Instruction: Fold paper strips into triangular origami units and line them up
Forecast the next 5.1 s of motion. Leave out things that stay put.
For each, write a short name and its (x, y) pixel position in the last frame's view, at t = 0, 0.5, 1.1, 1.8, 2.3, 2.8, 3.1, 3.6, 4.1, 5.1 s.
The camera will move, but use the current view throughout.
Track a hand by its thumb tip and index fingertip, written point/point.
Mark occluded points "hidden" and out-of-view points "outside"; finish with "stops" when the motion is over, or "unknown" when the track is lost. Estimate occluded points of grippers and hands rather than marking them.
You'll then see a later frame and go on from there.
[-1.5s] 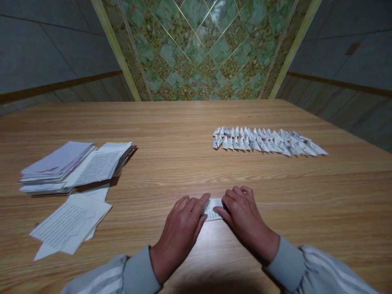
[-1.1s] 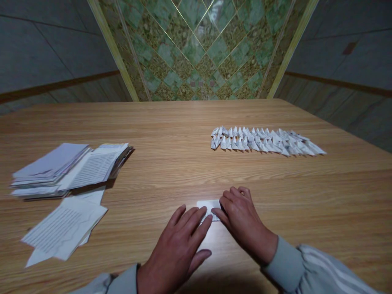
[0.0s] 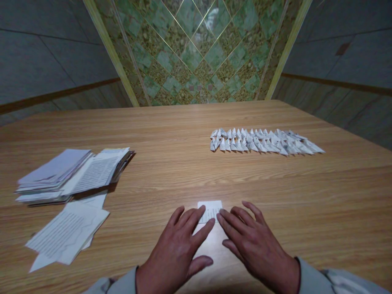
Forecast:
folded printed paper: (209, 212) (211, 212) (213, 212) (213, 210) (213, 206) (212, 205) (211, 204) (212, 203) (214, 203) (212, 217)
left hand: (209, 259)/(215, 222) (199, 260)/(207, 225) (214, 220)/(219, 196) (210, 219)/(212, 226) (208, 217)/(205, 222) (203, 215)/(201, 218) (203, 212)/(199, 216) (202, 213)/(199, 215) (213, 221)/(213, 217) (214, 270)/(215, 232)
right hand: (221, 240)/(216, 218) (225, 242)/(220, 222) (231, 193)/(227, 199) (226, 215)/(218, 219) (227, 217)/(221, 219) (216, 213)/(222, 217) (216, 212)/(221, 214) (215, 212)/(221, 212) (220, 212)/(222, 211) (225, 234)/(223, 230)

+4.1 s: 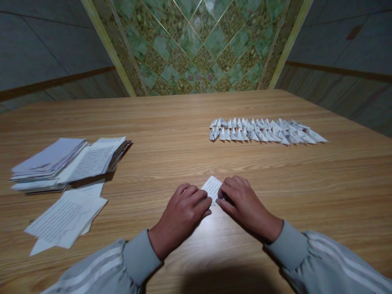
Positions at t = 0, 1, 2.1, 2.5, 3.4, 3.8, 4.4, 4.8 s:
folded printed paper: (212, 191) (210, 205) stops
left hand: (211, 208)/(211, 204) (211, 253)/(213, 218) (200, 262)/(212, 217) (201, 264)/(216, 217) (202, 260)/(217, 218) (210, 264)/(216, 220) (213, 254)/(218, 217) (203, 225)/(212, 205)
right hand: (218, 200)/(220, 199) (223, 220)/(221, 216) (216, 203)/(221, 202) (215, 202)/(221, 202) (218, 223)/(206, 214) (233, 223)/(219, 207) (218, 204)/(217, 196) (216, 203)/(215, 198)

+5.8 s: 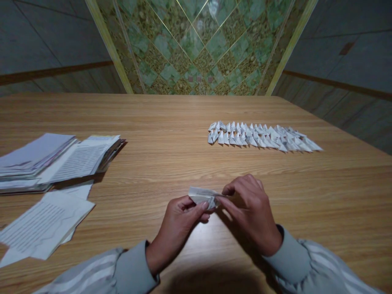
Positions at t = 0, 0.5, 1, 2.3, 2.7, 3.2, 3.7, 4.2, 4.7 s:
folded printed paper: (206, 198) (205, 199) (204, 197) (213, 203) (213, 204) (211, 208) (211, 198) (212, 204) (212, 205)
left hand: (211, 203)/(212, 205) (211, 203)/(211, 201) (211, 201)/(210, 200) (210, 201)/(216, 205) (214, 205)/(210, 206) (211, 202)/(205, 214) (202, 196)/(205, 198) (205, 214)/(201, 218) (206, 214)/(200, 221)
right hand: (216, 194)/(225, 199) (219, 196)/(219, 201) (217, 202)/(214, 201) (213, 202)/(219, 206) (214, 202)/(216, 205) (215, 205)/(221, 208) (220, 196)/(222, 199) (221, 208)/(223, 212) (221, 212)/(222, 213)

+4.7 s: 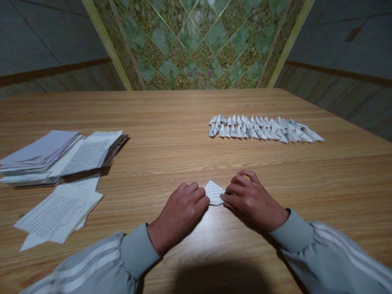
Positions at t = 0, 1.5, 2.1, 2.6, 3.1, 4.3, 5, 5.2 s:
folded printed paper: (214, 194) (214, 189) (216, 189) (215, 188) (211, 189) (211, 181) (214, 194) (211, 187)
left hand: (208, 203)/(203, 208) (210, 194)/(206, 193) (210, 194)/(211, 191) (208, 206)/(213, 198) (203, 198)/(201, 197) (207, 184)/(210, 180) (202, 183)/(200, 189) (199, 180)/(198, 185)
right hand: (223, 200)/(224, 201) (221, 190)/(227, 193) (222, 191)/(227, 190) (227, 205)/(219, 198) (217, 194)/(220, 196) (211, 183)/(213, 184) (231, 192)/(236, 209) (240, 169)/(231, 175)

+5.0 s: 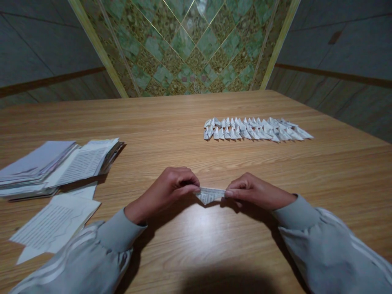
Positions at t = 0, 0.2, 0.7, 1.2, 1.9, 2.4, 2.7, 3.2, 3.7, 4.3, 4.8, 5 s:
folded printed paper: (209, 195) (206, 189) (209, 172) (206, 176) (207, 178) (207, 179) (207, 181) (205, 186) (206, 190) (206, 198) (207, 197) (208, 195)
left hand: (197, 186)/(196, 191) (194, 183)/(194, 188) (212, 186)/(214, 181) (209, 183)/(209, 180) (207, 183)/(205, 170) (206, 185)/(208, 170) (206, 184)/(208, 170) (207, 185)/(206, 173) (205, 187)/(206, 183) (210, 191)/(210, 189) (211, 190)/(206, 189) (210, 188)/(205, 186)
right hand: (225, 192)/(232, 208) (233, 170)/(225, 176) (214, 184)/(207, 172) (210, 187)/(203, 172) (213, 184)/(208, 166) (214, 186)/(208, 170) (213, 189)/(204, 172) (215, 189)/(205, 179) (216, 190)/(207, 183) (211, 184)/(211, 181) (211, 185)/(214, 183) (214, 182)/(218, 183)

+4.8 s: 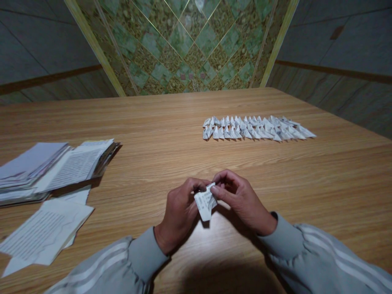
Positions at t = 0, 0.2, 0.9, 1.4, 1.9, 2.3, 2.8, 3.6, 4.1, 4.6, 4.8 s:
folded printed paper: (206, 202) (207, 200) (212, 198) (214, 195) (211, 185) (212, 186) (218, 182) (218, 187) (215, 191) stops
left hand: (211, 194)/(205, 193) (209, 191)/(204, 190) (210, 187)/(209, 196) (212, 192)/(205, 197) (210, 187)/(206, 190) (212, 188)/(207, 189) (216, 192)/(209, 185) (209, 189)/(206, 191) (208, 193)/(208, 184) (208, 191)/(209, 184) (208, 191)/(211, 187)
right hand: (210, 189)/(214, 187) (213, 186)/(218, 187) (214, 188)/(217, 192) (216, 186)/(220, 191) (215, 190)/(213, 181) (207, 198)/(210, 197) (217, 188)/(220, 174) (216, 189)/(216, 178) (217, 189)/(217, 195) (215, 190)/(206, 188) (214, 191)/(208, 190)

